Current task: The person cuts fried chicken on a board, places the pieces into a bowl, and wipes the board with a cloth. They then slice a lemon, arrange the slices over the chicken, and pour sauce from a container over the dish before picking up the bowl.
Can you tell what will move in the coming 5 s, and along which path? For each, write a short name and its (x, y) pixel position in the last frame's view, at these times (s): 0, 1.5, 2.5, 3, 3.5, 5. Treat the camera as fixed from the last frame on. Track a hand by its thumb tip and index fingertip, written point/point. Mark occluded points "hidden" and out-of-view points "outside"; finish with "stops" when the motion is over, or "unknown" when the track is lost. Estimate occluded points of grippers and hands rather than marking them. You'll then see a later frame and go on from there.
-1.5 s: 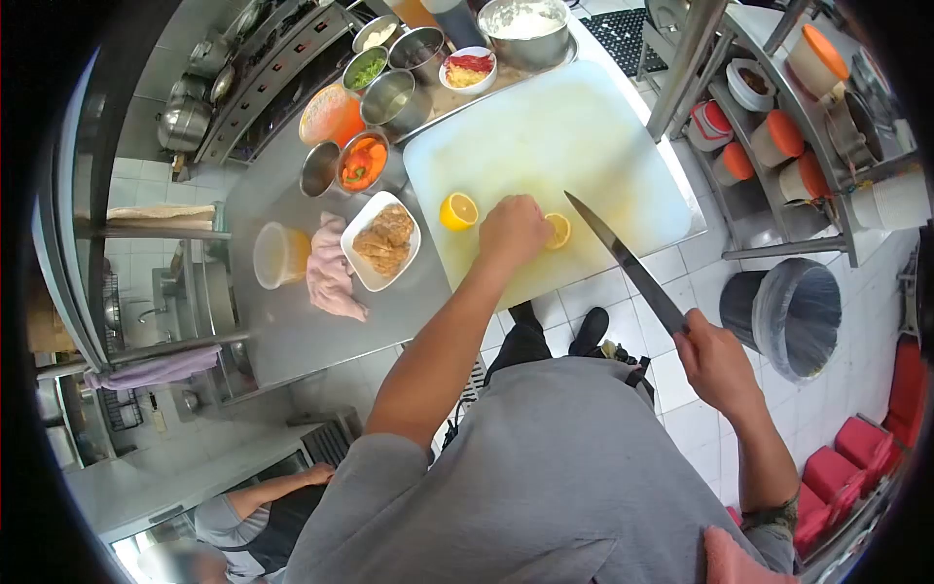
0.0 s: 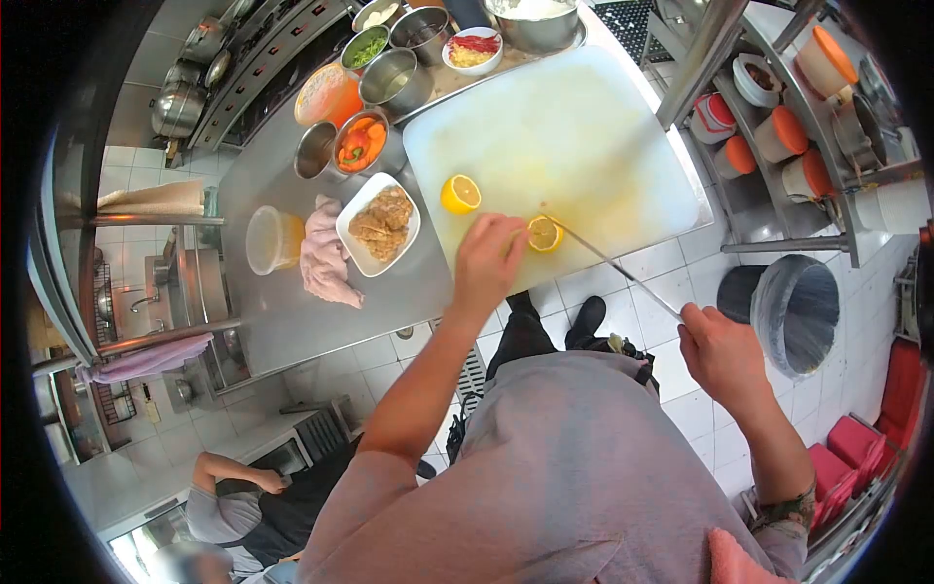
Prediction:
chef's knife with orange handle: (642, 286) (656, 304) (555, 164) (561, 170) stops
lemon slices: (544, 234) (554, 242) (548, 211) (601, 220) (653, 227) (689, 266)
left hand: (523, 235)/(523, 227) (548, 235)/(537, 219) (549, 210)/(547, 205) (607, 217)/(609, 212) (675, 230)/(675, 223) (724, 278)/(716, 280)
right hand: (686, 331)/(694, 328) (698, 345)/(705, 344) (595, 210)/(596, 196) (646, 236)/(634, 229) (704, 241)/(689, 235) (723, 289)/(716, 284)

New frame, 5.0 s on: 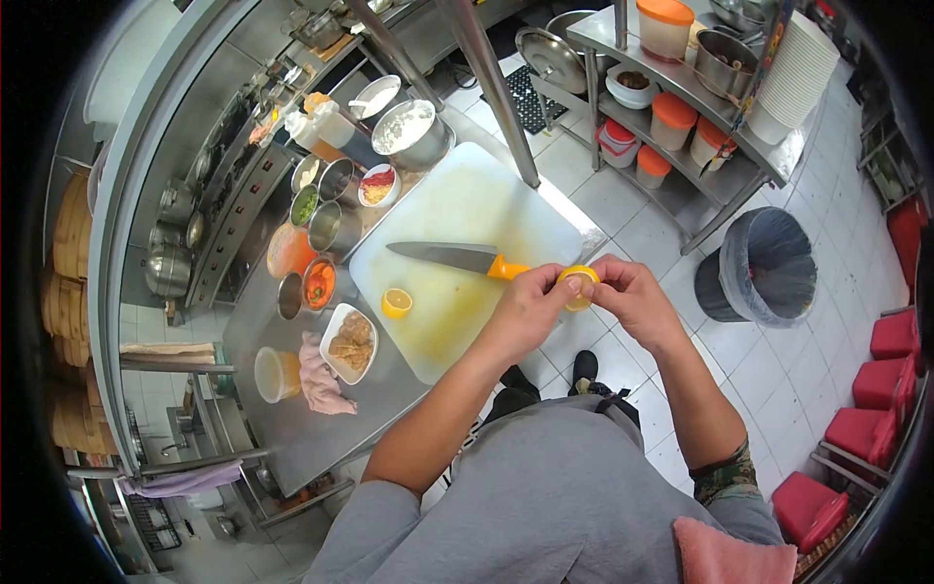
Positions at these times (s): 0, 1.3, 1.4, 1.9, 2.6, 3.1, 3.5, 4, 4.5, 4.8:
chef's knife with orange handle: (468, 258) (468, 258) (468, 258) (468, 258) (468, 258) (478, 258) (492, 248) (569, 319) (555, 314) (521, 300)
lemon slices: (578, 285) (595, 283) (595, 280) (593, 277) (604, 256) (489, 298) (489, 298) (490, 295) (488, 294) (482, 296)
left hand: (577, 279)/(584, 284) (591, 286)/(593, 281) (592, 278)/(592, 273) (589, 282)/(588, 266) (595, 275)/(598, 264) (464, 334)/(458, 321) (455, 309)/(451, 301) (471, 308)/(466, 299) stops
right hand: (581, 288)/(581, 287) (600, 288)/(601, 285) (598, 285)/(600, 280) (598, 287)/(597, 281) (604, 267)/(602, 262) (499, 286)/(508, 273) (521, 275)/(512, 259) (600, 346)/(602, 337) (581, 334)/(580, 324) (556, 314)/(555, 305)

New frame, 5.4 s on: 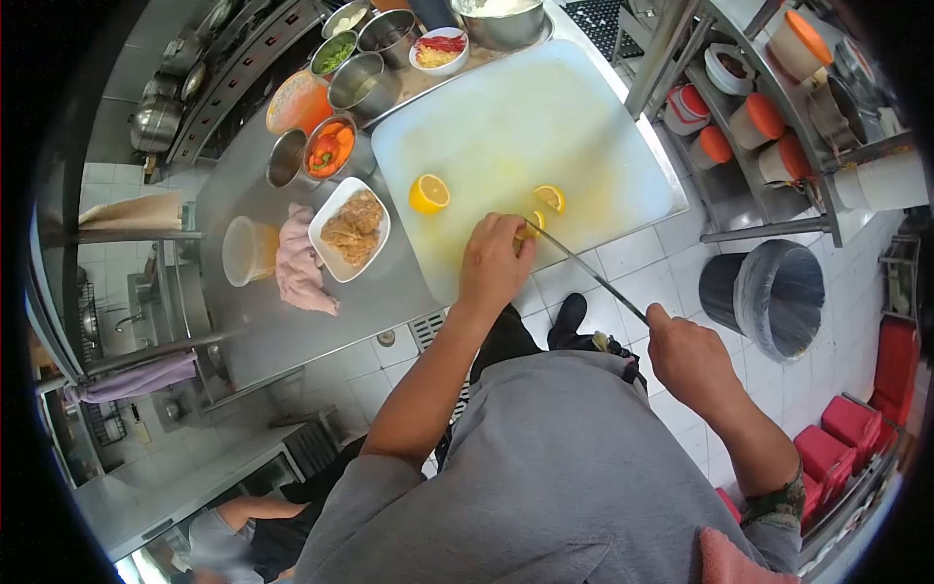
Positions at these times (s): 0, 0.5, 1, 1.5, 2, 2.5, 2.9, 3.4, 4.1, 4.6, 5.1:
chef's knife with orange handle: (616, 293) (639, 305) (595, 322) (451, 305) (470, 300) (538, 168) (578, 145) stops
lemon slices: (531, 225) (530, 222) (529, 220) (369, 216) (357, 213) (353, 215) (358, 212) (352, 211) (344, 211) (339, 208) (334, 216)
left hand: (527, 240)/(519, 225) (526, 239)/(528, 212) (529, 231)/(528, 206) (362, 230)/(361, 211) (342, 223)/(348, 203) (338, 217)/(339, 211) (343, 209)/(342, 205) (346, 216)/(342, 209) (331, 209)/(335, 205) (326, 210)/(330, 205) (322, 213)/(329, 209)
right hand: (657, 343)/(663, 330) (666, 348)/(664, 340) (613, 356)/(608, 356) (481, 339)/(475, 334) (491, 336)/(497, 336) (573, 245)/(581, 223) (604, 192)/(611, 166) (435, 185)/(432, 165) (352, 215)/(352, 207) (350, 202)/(351, 197) (352, 213)/(348, 208)

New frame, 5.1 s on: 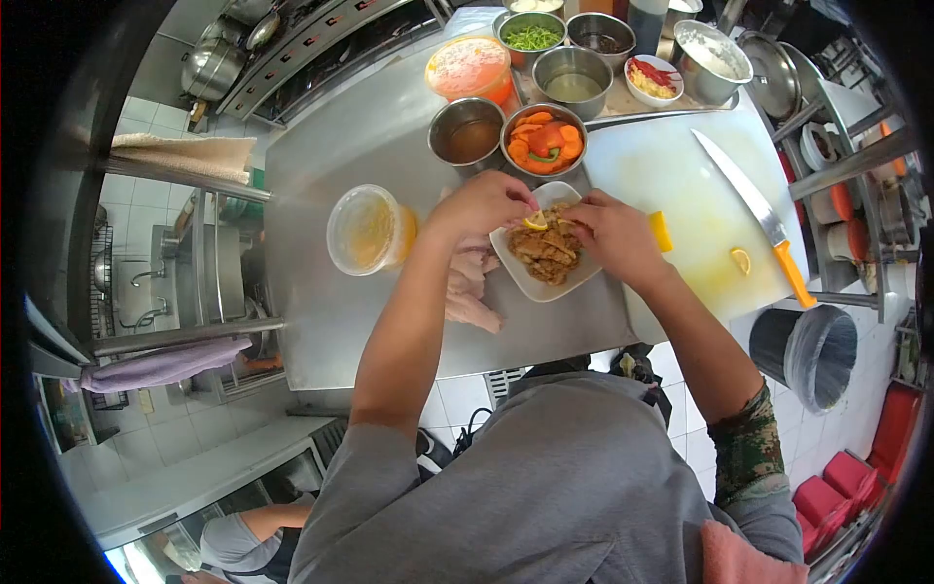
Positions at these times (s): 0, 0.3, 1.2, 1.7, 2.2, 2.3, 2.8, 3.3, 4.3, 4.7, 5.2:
chef's knife with orange handle: (760, 209) (760, 209) (760, 209) (760, 209) (762, 214) (762, 215) (750, 259) (734, 240) (762, 209) stops
lemon slices: (537, 222) (543, 225) (560, 219) stops
half-moon lemon slice: (741, 261) (741, 261) (741, 261) (741, 261) (747, 266) (741, 266) (733, 267) hidden hidden (517, 234) (514, 218)
left hand: (532, 216)/(532, 212) (542, 217)/(543, 208) (543, 217)/(544, 202) (533, 222)/(530, 200) (752, 271)/(762, 260) (747, 269)/(754, 258) (742, 269)/(735, 263) (739, 270)/(734, 267) (593, 258)/(584, 250) (528, 245)/(520, 243) (502, 224)/(520, 203)
right hand: (580, 228)/(572, 219) (581, 229)/(570, 219) (578, 229)/(575, 220) (683, 263)/(683, 247) (786, 265)/(788, 242) (788, 269)/(787, 248) (771, 318)/(777, 312) (756, 288)/(760, 279) (754, 263)/(756, 255) (754, 265)/(756, 255) (752, 269)/(757, 263)

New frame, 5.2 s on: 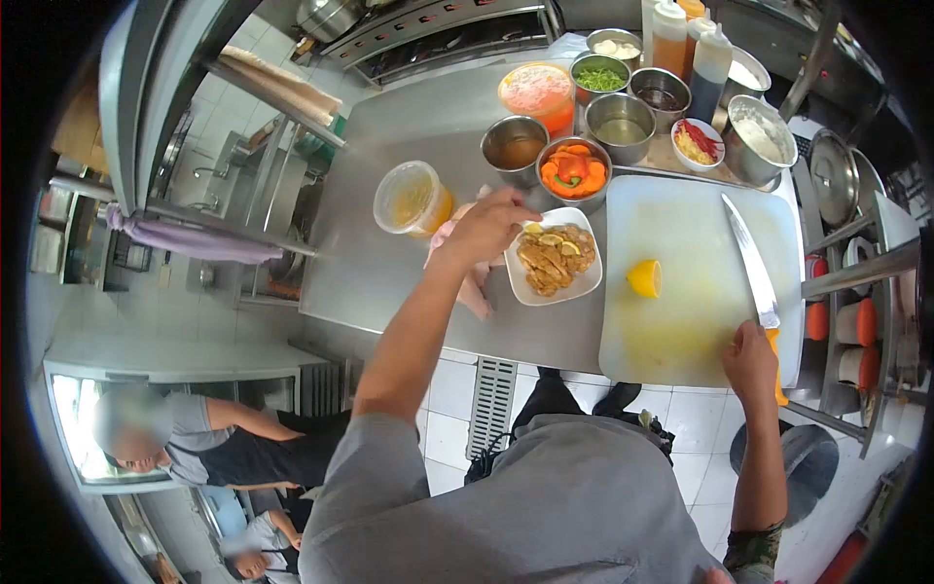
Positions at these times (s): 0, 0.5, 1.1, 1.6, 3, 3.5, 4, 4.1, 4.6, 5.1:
half-moon lemon slice: (531, 229) (533, 238) (535, 250) (535, 249) (536, 255) (537, 252) (536, 258) (536, 257) (528, 252) (521, 250)
left hand: (515, 228)/(536, 216) (514, 231)/(525, 225) (532, 241)/(537, 236) (526, 241)/(535, 237) (530, 258)/(536, 249) (531, 263)/(536, 251) (526, 268)/(532, 258) (525, 268)/(532, 258) (524, 262)/(529, 250) (403, 228)/(401, 219)
right hand: (734, 346)/(741, 342) (739, 370)/(745, 364) (732, 384)/(740, 388) (726, 390)/(731, 394) (567, 255)/(574, 261) (567, 263)/(568, 256) (558, 281)/(554, 265) (557, 281)/(552, 264) (558, 274)/(558, 263) (583, 272)/(588, 257)

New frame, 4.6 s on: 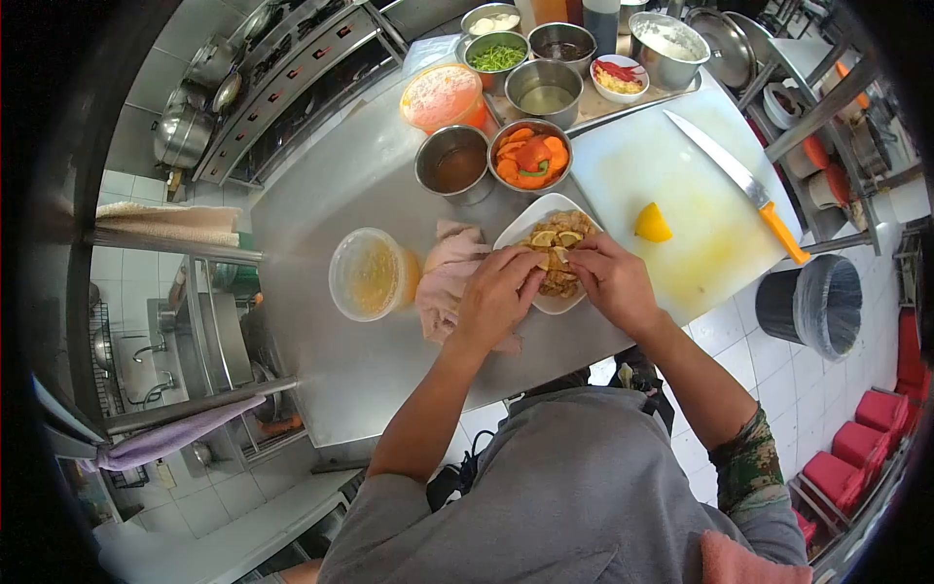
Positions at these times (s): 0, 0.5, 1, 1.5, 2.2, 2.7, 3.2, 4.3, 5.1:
clear plastic tub of yellow sauce: (374, 274) (374, 274) (370, 275) (380, 306) (388, 338) (384, 345) (396, 352) (388, 382) (369, 366)
left hand: (540, 274)/(541, 259) (391, 310)/(384, 301) (341, 305)/(338, 299) (373, 346)/(359, 338) (422, 371)/(358, 344) (411, 386)/(361, 346) (355, 336)/(368, 321) (349, 354)/(353, 348) (337, 360)/(336, 354)
right hand: (579, 267)/(574, 256) (613, 251)/(610, 234) (390, 246)/(402, 239) (390, 260)/(390, 255) (358, 304)/(362, 296) (355, 322)/(360, 302) (375, 333)/(382, 306) (324, 361)/(345, 345) (331, 332)/(358, 323)

